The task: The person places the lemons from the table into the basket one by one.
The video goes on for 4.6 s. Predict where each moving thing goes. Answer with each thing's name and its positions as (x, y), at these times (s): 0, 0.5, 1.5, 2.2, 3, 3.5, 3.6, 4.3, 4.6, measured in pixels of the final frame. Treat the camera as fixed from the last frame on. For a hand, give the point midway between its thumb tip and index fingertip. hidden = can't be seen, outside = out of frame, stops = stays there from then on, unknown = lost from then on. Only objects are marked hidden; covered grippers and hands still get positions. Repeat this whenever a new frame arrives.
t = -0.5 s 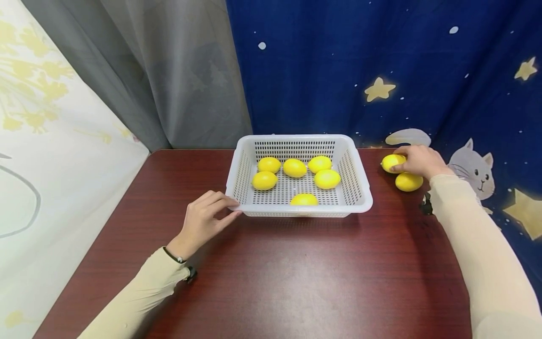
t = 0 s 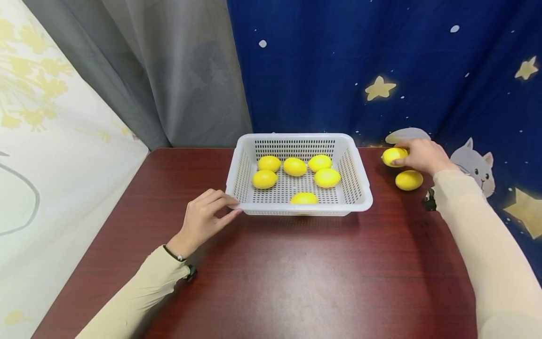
yellow lemon: (395, 157) (395, 148) (381, 140) (363, 139) (344, 142) (337, 145) (335, 145) (326, 145) (319, 145)
right hand: (389, 153) (386, 145) (373, 137) (356, 138) (338, 142) (330, 145) (329, 145) (320, 144) (312, 144)

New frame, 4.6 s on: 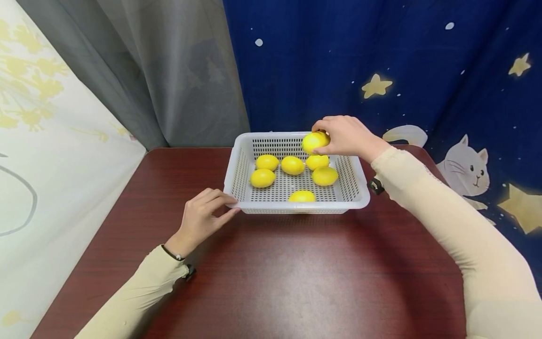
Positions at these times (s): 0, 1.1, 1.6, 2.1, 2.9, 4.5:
yellow lemon: (316, 143) (296, 153) (292, 164) (292, 170) (294, 174) (295, 178)
right hand: (308, 142) (288, 153) (285, 164) (284, 170) (287, 174) (288, 178)

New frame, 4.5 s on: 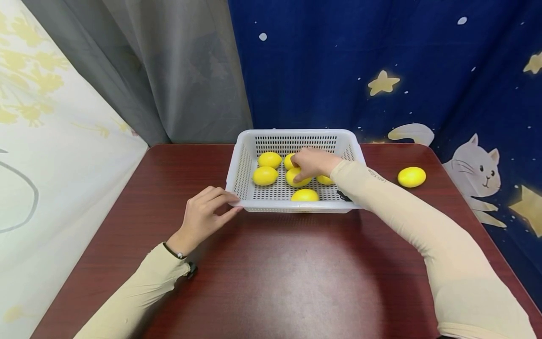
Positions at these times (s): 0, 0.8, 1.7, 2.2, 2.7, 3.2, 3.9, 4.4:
right hand: (291, 177) (290, 164) (307, 151) (335, 145) (364, 149) (388, 155) (405, 173) (404, 178)

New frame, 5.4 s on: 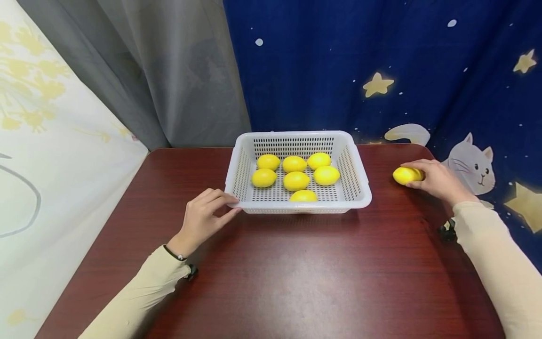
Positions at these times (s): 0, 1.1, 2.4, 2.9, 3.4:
yellow lemon: (407, 175) (404, 159) (381, 150) (373, 149) (361, 148)
right hand: (401, 175) (398, 158) (375, 150) (365, 148) (354, 147)

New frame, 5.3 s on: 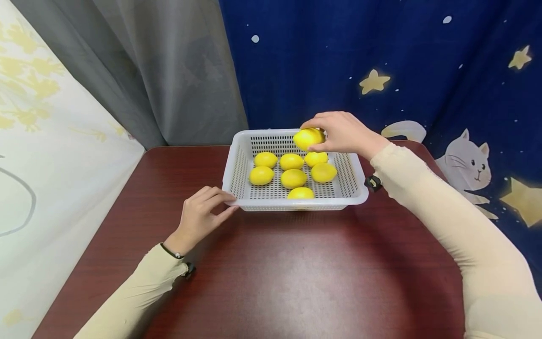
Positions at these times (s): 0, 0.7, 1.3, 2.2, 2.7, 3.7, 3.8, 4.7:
yellow lemon: (309, 139) (290, 145) (272, 159) (267, 178) (264, 182) (266, 189) stops
right hand: (300, 141) (281, 146) (265, 160) (255, 178) (255, 181) (256, 189) (257, 189) (261, 176)

